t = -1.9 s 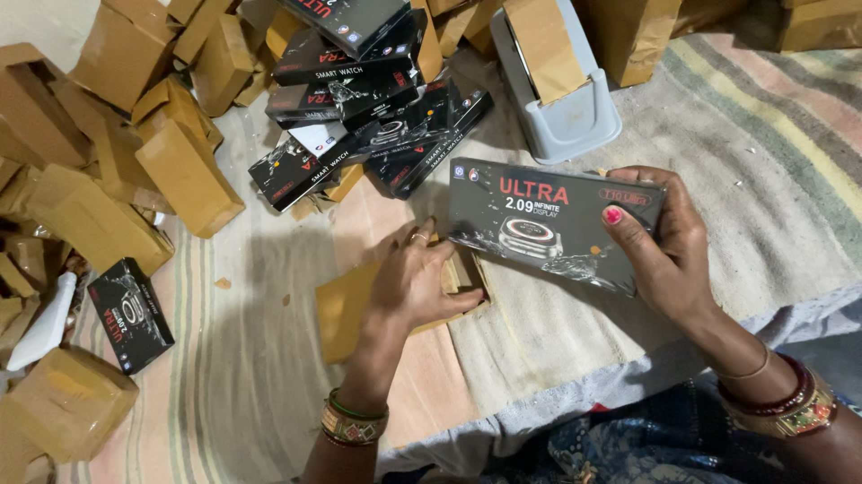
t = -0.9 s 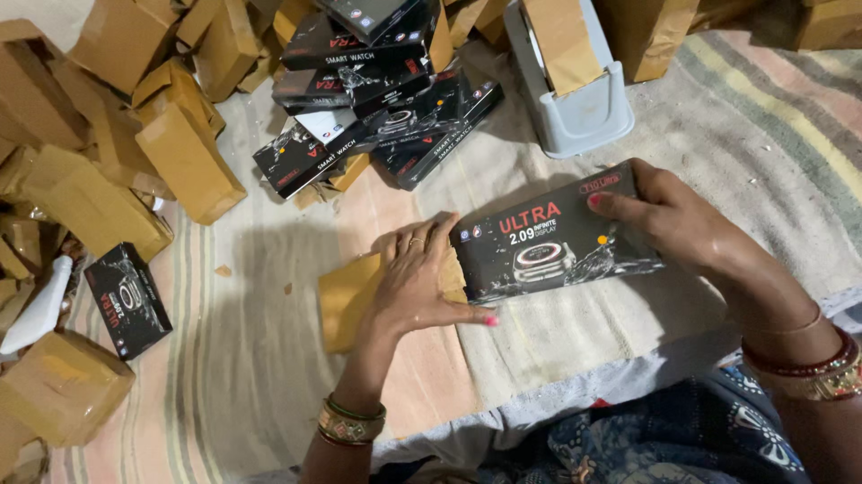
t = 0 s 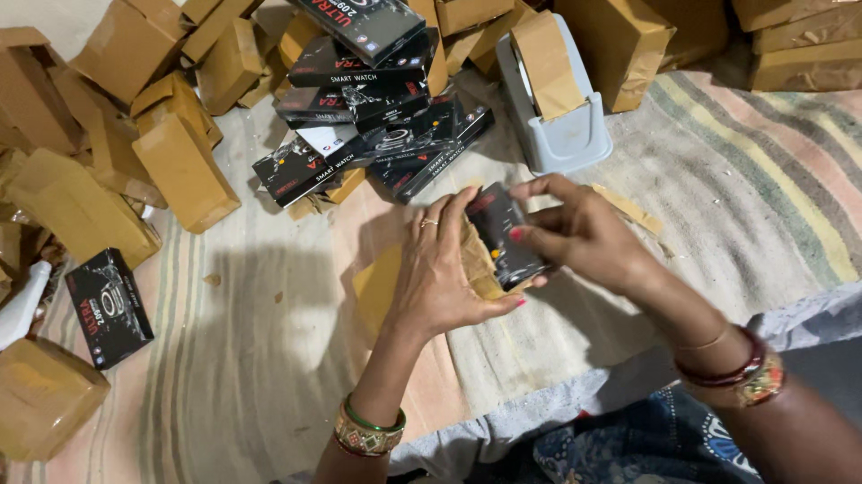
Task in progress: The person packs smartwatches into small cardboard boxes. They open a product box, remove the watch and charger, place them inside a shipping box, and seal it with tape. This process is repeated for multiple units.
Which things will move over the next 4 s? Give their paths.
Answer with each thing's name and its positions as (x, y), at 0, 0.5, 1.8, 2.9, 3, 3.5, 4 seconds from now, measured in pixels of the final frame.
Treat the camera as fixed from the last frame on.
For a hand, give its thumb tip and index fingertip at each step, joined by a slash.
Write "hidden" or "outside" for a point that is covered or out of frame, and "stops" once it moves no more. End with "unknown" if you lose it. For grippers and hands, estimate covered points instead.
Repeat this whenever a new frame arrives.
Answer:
black smartwatch product box: (501, 237) (498, 224) (431, 184) hidden hidden hidden hidden
small brown cardboard shipping box: (418, 276) (409, 278) (455, 214) (437, 239) (435, 241) stops
left hand: (517, 300)/(468, 182) (519, 288)/(465, 173) (520, 206)/(402, 168) (394, 204)/(389, 181) (383, 204)/(387, 186) (398, 202)/(382, 186) (365, 222)/(379, 222)
right hand: (522, 233)/(515, 197) (517, 225)/(511, 197) (467, 181)/(444, 141) (458, 202)/(430, 177) (449, 208)/(420, 180) (431, 205)/(419, 180) (438, 266)/(410, 217)

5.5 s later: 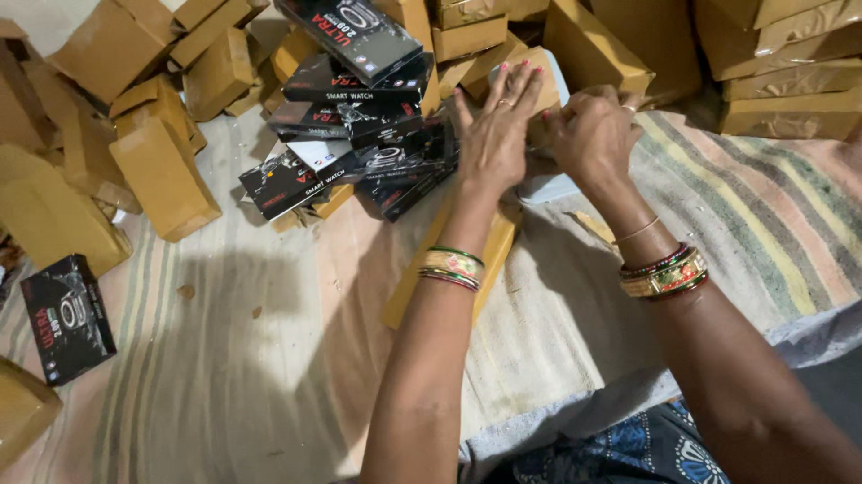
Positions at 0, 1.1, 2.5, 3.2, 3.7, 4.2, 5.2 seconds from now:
small brown cardboard shipping box: (465, 262) (452, 271) (376, 322) (373, 353) (375, 336) (415, 257) (453, 264)
short piece of brown tape: hidden (592, 164) (336, 264) (322, 327) (320, 320) hidden hidden
left hand: (500, 133)/(538, 63) (474, 221)/(470, 178) (340, 271)/(325, 262) (306, 295)/(297, 282) (269, 314)/(295, 306) (279, 262)/(305, 238) (386, 272)/(379, 249)
right hand: (551, 124)/(565, 124) (606, 175)/(612, 177) (360, 269)/(353, 162) (332, 318)/(320, 290) (364, 334)/(361, 259) (454, 280)/(420, 245) (477, 268)/(513, 206)

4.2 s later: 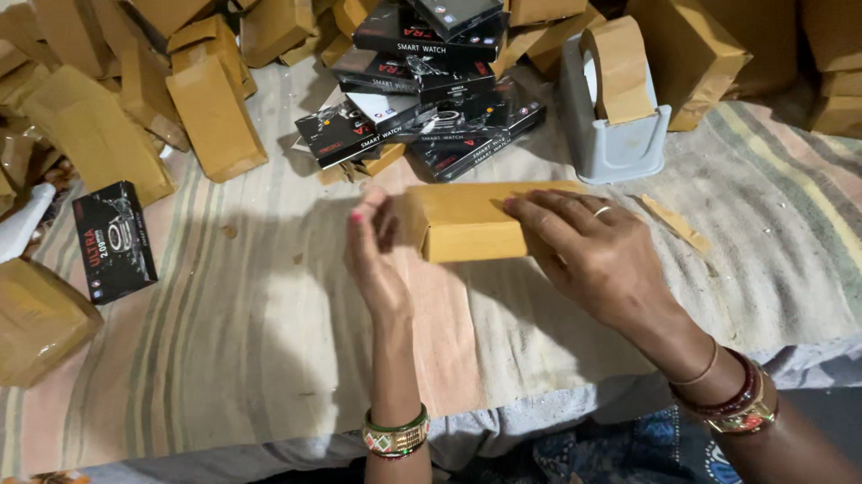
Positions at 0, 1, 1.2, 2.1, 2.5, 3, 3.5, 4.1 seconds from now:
small brown cardboard shipping box: (498, 222) (523, 237) (525, 237) (540, 232) (542, 232) hidden hidden hidden
left hand: (360, 213)/(383, 194) (455, 238)/(450, 214) (459, 239)/(440, 217) (492, 253)/(475, 229) (488, 255)/(468, 231) (451, 263)/(439, 243) (461, 258)/(448, 240) (378, 196)/(380, 194)
right hand: (540, 247)/(516, 207) (551, 242)/(595, 184) (571, 243)/(613, 182) (530, 280)/(518, 222) (555, 286)/(532, 194) unknown

